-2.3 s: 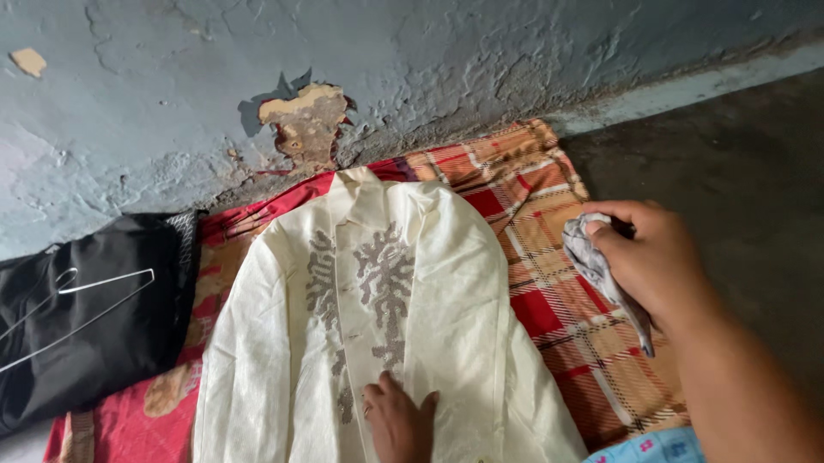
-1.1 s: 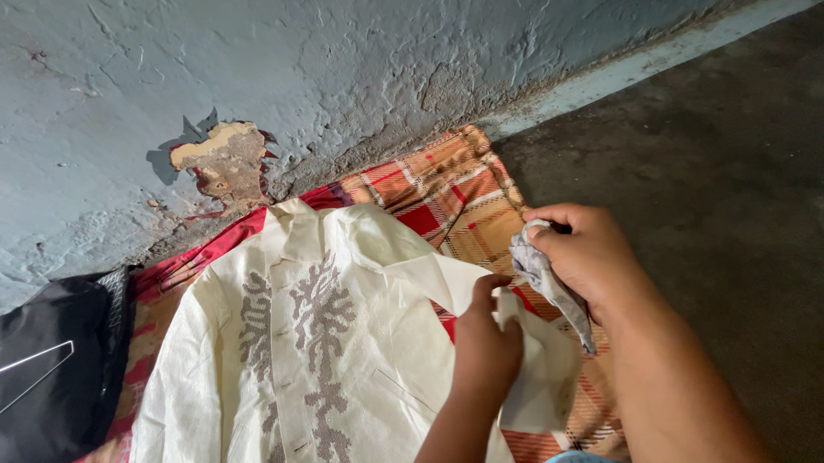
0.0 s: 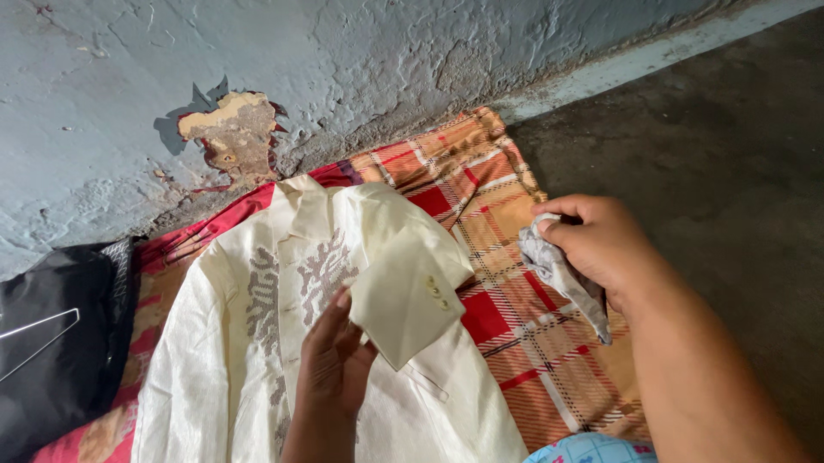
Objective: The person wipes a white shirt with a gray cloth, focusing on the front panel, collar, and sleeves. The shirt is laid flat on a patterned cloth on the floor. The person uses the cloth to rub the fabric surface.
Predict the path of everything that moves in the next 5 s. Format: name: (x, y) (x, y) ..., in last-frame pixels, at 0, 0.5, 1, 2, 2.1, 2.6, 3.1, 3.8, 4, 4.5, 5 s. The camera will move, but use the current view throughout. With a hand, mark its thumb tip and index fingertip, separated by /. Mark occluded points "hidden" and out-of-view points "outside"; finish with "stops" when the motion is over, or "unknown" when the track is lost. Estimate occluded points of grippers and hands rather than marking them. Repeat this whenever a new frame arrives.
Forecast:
white embroidered shirt: (319, 341) (322, 341) (322, 340) (329, 340) (330, 342) (336, 342) (364, 295) stops
gray wiping cloth: (555, 268) (550, 274) (547, 276) (551, 279) (551, 279) (552, 285) (542, 288) (442, 304) (373, 260) (297, 217) (288, 204)
left hand: (345, 307)/(355, 295) (446, 379)/(398, 330) (383, 336)/(382, 342) (452, 414)/(466, 391) (474, 422)/(493, 399) (439, 381)/(438, 366) (344, 420)/(302, 394) (341, 383)/(331, 358) (322, 302)/(309, 281) (326, 258)/(312, 236) (327, 255)/(310, 231)
right hand: (541, 227)/(533, 217) (532, 234)/(523, 224) (529, 238)/(520, 226) (529, 241)/(520, 230) (529, 241)/(520, 230) (524, 243)/(519, 233) (513, 249)/(507, 241) (428, 284)/(412, 269) (365, 250)/(350, 242) (311, 242)/(289, 237) (318, 220)/(291, 216)

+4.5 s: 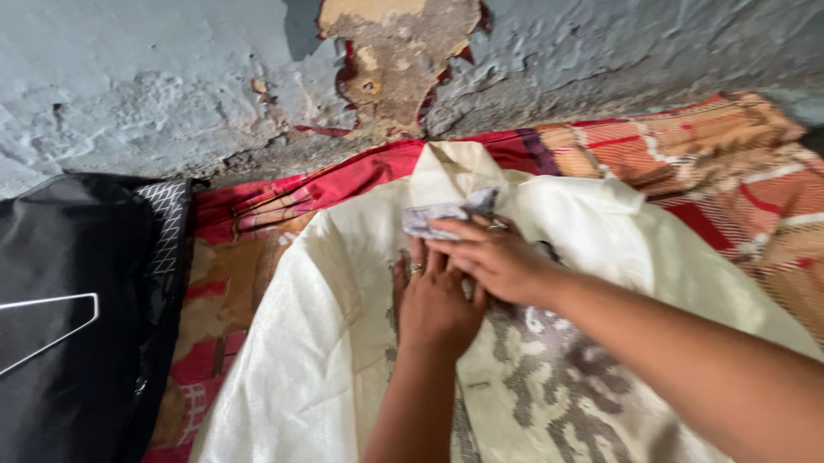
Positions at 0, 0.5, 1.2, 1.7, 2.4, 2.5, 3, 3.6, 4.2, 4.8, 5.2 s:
gray wiping cloth: (448, 216) (426, 192) (420, 219) (472, 164) (488, 185) (459, 223) (494, 179) (459, 166) (453, 167) (487, 177) (413, 187)
right hand: (459, 258)/(430, 244) (463, 225)/(430, 211) (463, 217)/(423, 202) (474, 166)/(453, 148) (494, 199)/(477, 177) (485, 258)/(462, 244) (502, 183)/(485, 164) (465, 169)/(444, 156) (461, 162)/(440, 150) (493, 175)/(473, 157) (457, 207)/(417, 202)

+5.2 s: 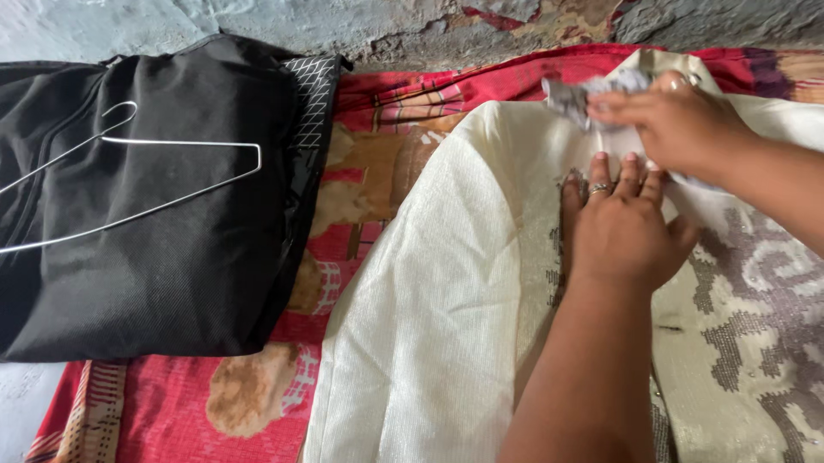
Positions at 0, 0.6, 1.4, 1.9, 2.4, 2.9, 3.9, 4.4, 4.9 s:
white embroidered shirt: (657, 302) (657, 302) (657, 302) (657, 302) (657, 302) (657, 302) (657, 302) (683, 285) (741, 284)
gray wiping cloth: (592, 98) (588, 94) (693, 76) (701, 44) (713, 60) (682, 80) outside outside outside
left hand: (690, 225)/(652, 164) (690, 225)/(661, 162) (696, 223)/(664, 159) (702, 219)/(667, 158) (690, 216)/(661, 159) (686, 213)/(660, 156) (683, 215)/(663, 156) (601, 172)/(593, 113) (551, 165)/(517, 138)
right hand: (647, 130)/(592, 117) (653, 118)/(599, 106) (713, 90)/(676, 64) (708, 72)/(696, 59) (729, 114)/(702, 75) (693, 135)/(669, 104) outside (789, 168)/(822, 129) outside

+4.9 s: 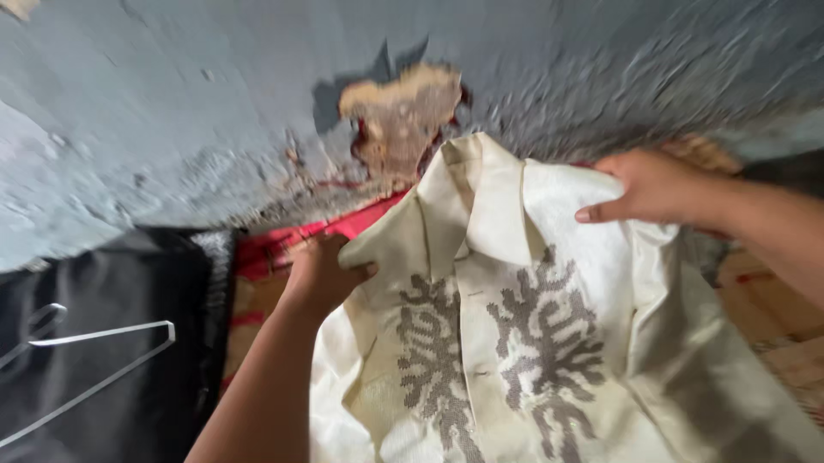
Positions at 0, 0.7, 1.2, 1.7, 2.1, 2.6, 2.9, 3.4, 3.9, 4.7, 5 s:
white embroidered shirt: (496, 334) (597, 437) hidden hidden hidden outside outside outside outside outside outside
left hand: (378, 269)/(353, 253) (284, 327)/(271, 255) unknown
right hand: (574, 221)/(588, 191) (780, 149)/outside unknown

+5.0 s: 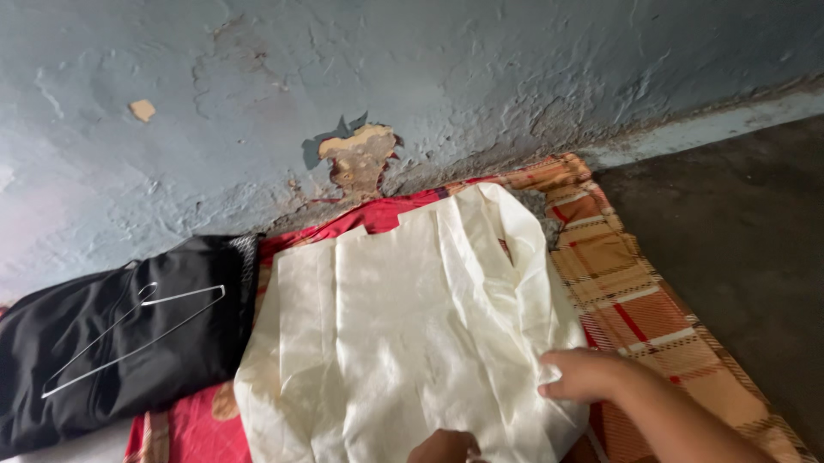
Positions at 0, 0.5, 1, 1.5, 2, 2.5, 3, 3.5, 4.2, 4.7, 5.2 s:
white embroidered shirt: (402, 334) (404, 282) (404, 282) (404, 282) (399, 279) (388, 286) (420, 279) (439, 277) (413, 285) (426, 288) (418, 292)
gray wiping cloth: (538, 212) (538, 212) (538, 212) (666, 292) (685, 267) (664, 274) (669, 280) (676, 271) (662, 304) (672, 322) (622, 377)
left hand: (477, 457)/(474, 438) (583, 293)/(579, 277) (557, 265)/(534, 245) (673, 250)/(679, 250) (514, 295)/(484, 267) (450, 316)/(448, 315) (614, 328)/(606, 326) (621, 350)/(609, 317) (521, 317)/(514, 312) (583, 369)/(581, 358) (456, 359)/(457, 358)
right hand: (539, 393)/(542, 357) (636, 270)/(641, 264) (649, 252)/(641, 256) (676, 236)/(663, 242) (696, 247)/(701, 231) (686, 236)/(685, 232) (690, 237)/(690, 234) (702, 235)/(707, 227) (685, 255)/(689, 233) (695, 269)/(681, 255) (603, 316)/(594, 285)

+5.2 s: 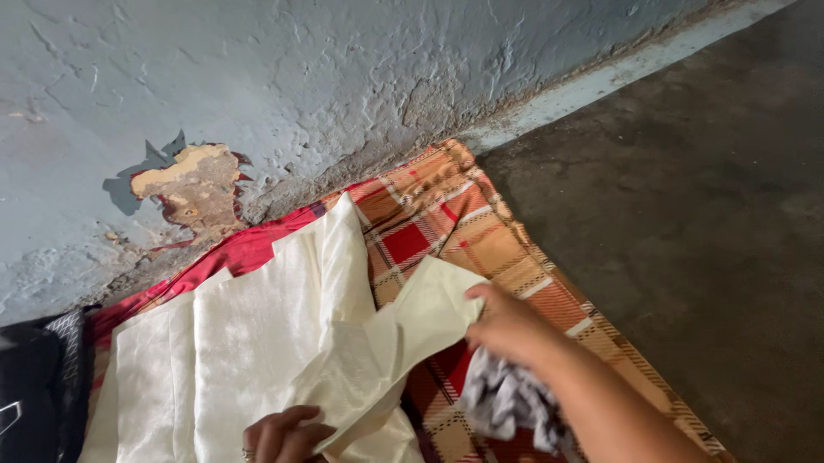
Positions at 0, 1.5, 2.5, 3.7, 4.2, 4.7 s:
white embroidered shirt: (264, 360) (253, 382) (253, 376) (241, 398) stops
gray wiping cloth: (509, 399) (543, 420) (557, 397) (484, 303) (422, 379) (415, 365)
left hand: (323, 428)/(325, 426) (324, 455)/(337, 438) (403, 453)/(386, 385) (407, 439)/(385, 378) stops
right hand: (476, 339)/(470, 300) (515, 376)/(501, 343) (531, 334)/(524, 318) (492, 337)/(476, 321) (442, 401)/(423, 357) (427, 392)/(421, 356)

